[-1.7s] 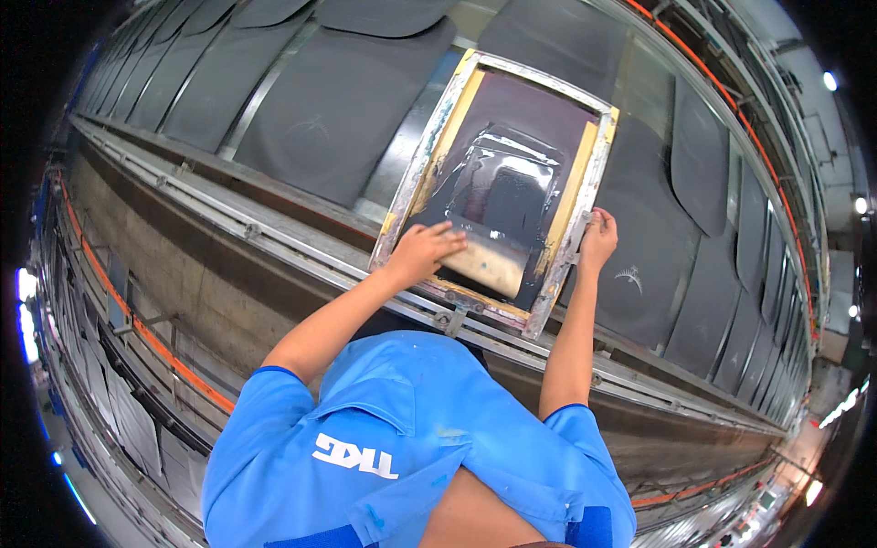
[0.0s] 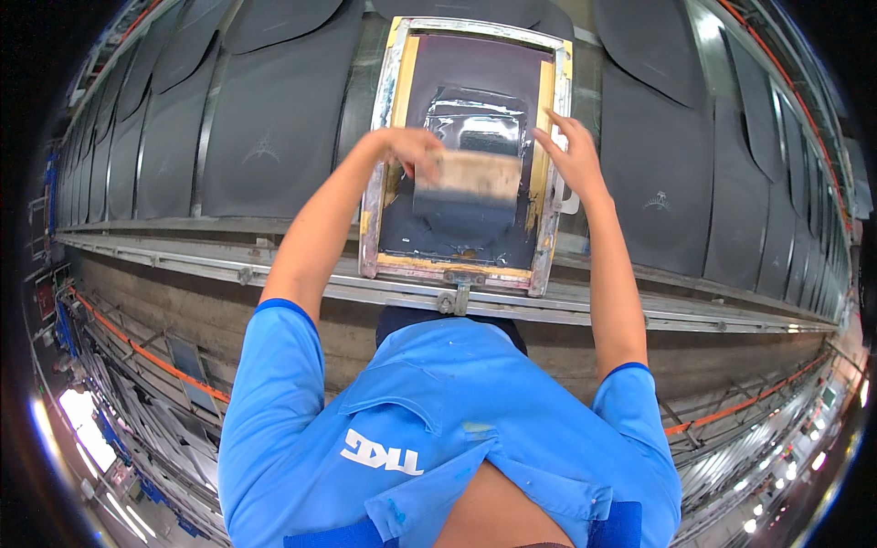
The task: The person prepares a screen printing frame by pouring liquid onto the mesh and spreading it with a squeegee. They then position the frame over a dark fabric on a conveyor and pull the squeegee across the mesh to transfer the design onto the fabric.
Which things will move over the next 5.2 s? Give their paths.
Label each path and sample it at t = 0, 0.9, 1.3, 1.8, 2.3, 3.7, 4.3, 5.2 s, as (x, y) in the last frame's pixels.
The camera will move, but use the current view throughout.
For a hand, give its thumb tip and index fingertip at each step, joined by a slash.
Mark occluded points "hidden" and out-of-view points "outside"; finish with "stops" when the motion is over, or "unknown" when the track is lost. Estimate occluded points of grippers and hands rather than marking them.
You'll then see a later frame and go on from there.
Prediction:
metal screen printing frame: (467, 153) (467, 153) (467, 153) (467, 153) (467, 153) (282, 128) (283, 134) (258, 109)
wooden-handled squeegee: (469, 178) (483, 109) (467, 219) (484, 124) (466, 179) (258, 220) (238, 230) (201, 238)
left hand: (435, 177)/(444, 165) (452, 109)/(461, 97) (423, 218)/(441, 199) (447, 121)/(456, 109) (426, 185)/(438, 164) (229, 242)/(238, 219) (215, 246)/(225, 223) (193, 245)/(206, 223)
right hand: (538, 135)/(549, 116) (530, 133)/(527, 110) (506, 239)/(503, 210) (522, 142)/(521, 122) (537, 197)/(549, 183) (333, 126)/(335, 122) (317, 133)/(323, 124) (305, 142)/(313, 127)

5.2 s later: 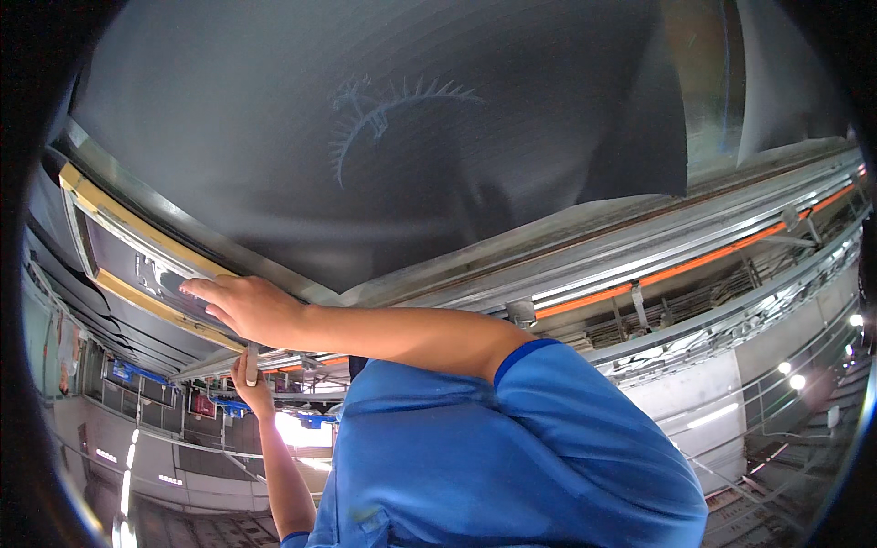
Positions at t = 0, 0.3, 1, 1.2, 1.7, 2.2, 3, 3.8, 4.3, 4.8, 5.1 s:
metal screen printing frame: (153, 271) (167, 271) (184, 282) (188, 282) (177, 260) (184, 260) (189, 265) (186, 285) (197, 246) (200, 253) (207, 294)
wooden-handled squeegee: (252, 360) (254, 357) (256, 351) (249, 353) (247, 348) (245, 342) (254, 346) (260, 358) (260, 334) (274, 321) (255, 325)
left hand: (255, 371)/(243, 349) (257, 368)/(245, 347) (258, 366)/(245, 345) (252, 366)/(240, 345) (251, 366)/(238, 351) (250, 362)/(239, 346) (257, 365)/(244, 348) (259, 364)/(249, 348) (259, 355)/(248, 339) (275, 342)/(258, 332) (263, 335)/(246, 332)
right hand: (206, 310)/(190, 286) (233, 316)/(212, 291) (235, 312)/(220, 291) (231, 310)/(217, 287) (262, 324)/(247, 310) (620, 169)/(657, 146) (668, 136)/(672, 144) (680, 155)/(681, 139) (683, 160)/(714, 146) (204, 246)/(191, 213) (204, 200)/(204, 176)

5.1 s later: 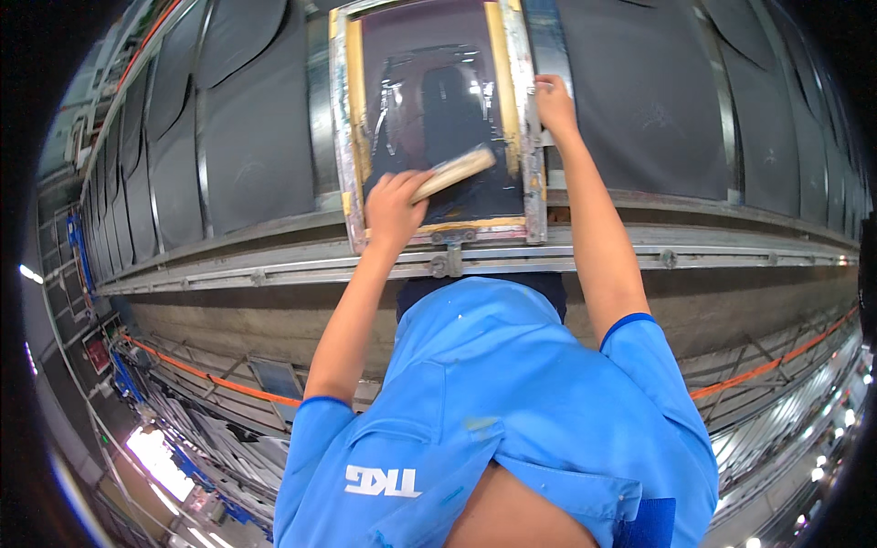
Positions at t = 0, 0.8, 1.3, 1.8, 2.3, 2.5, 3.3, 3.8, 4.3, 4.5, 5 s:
metal screen printing frame: (438, 116) (434, 102) (450, 106) (431, 107) (431, 107) (431, 107) (431, 107) (408, 107) (285, 140) (292, 129) (296, 140)
wooden-handled squeegee: (447, 175) (390, 185) (443, 179) (428, 61) (448, 177) (445, 91) (445, 178) (429, 191) (320, 225) (298, 213) (313, 204)
left hand: (421, 199)/(432, 172) (375, 212)/(369, 194) (412, 189)/(420, 174) (396, 77)/(408, 58) (407, 182)/(427, 163) (404, 101)/(419, 84) (412, 188)/(420, 166) (397, 212)/(407, 182) (293, 237)/(304, 216) (278, 232)/(279, 211) (289, 220)/(301, 204)
right hand: (538, 80)/(538, 77) (549, 75)/(546, 71) (542, 80)/(539, 77) (457, 67)/(461, 46) (487, 194)/(477, 165) (492, 99)/(484, 82) (549, 103)/(562, 89) (538, 59)/(543, 59) (362, 98)/(371, 98) (364, 100)/(369, 97) (368, 105)/(378, 103)

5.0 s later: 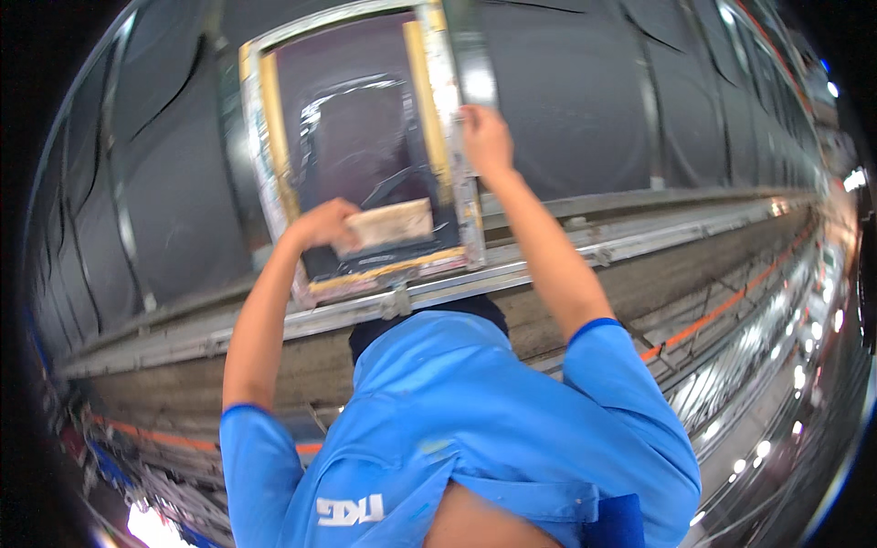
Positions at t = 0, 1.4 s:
wooden-handled squeegee: (384, 226) (375, 172)
left hand: (356, 248)/(362, 228) (332, 183)/(347, 161)
right hand: (464, 114)/(466, 112) (421, 178)/(409, 154)

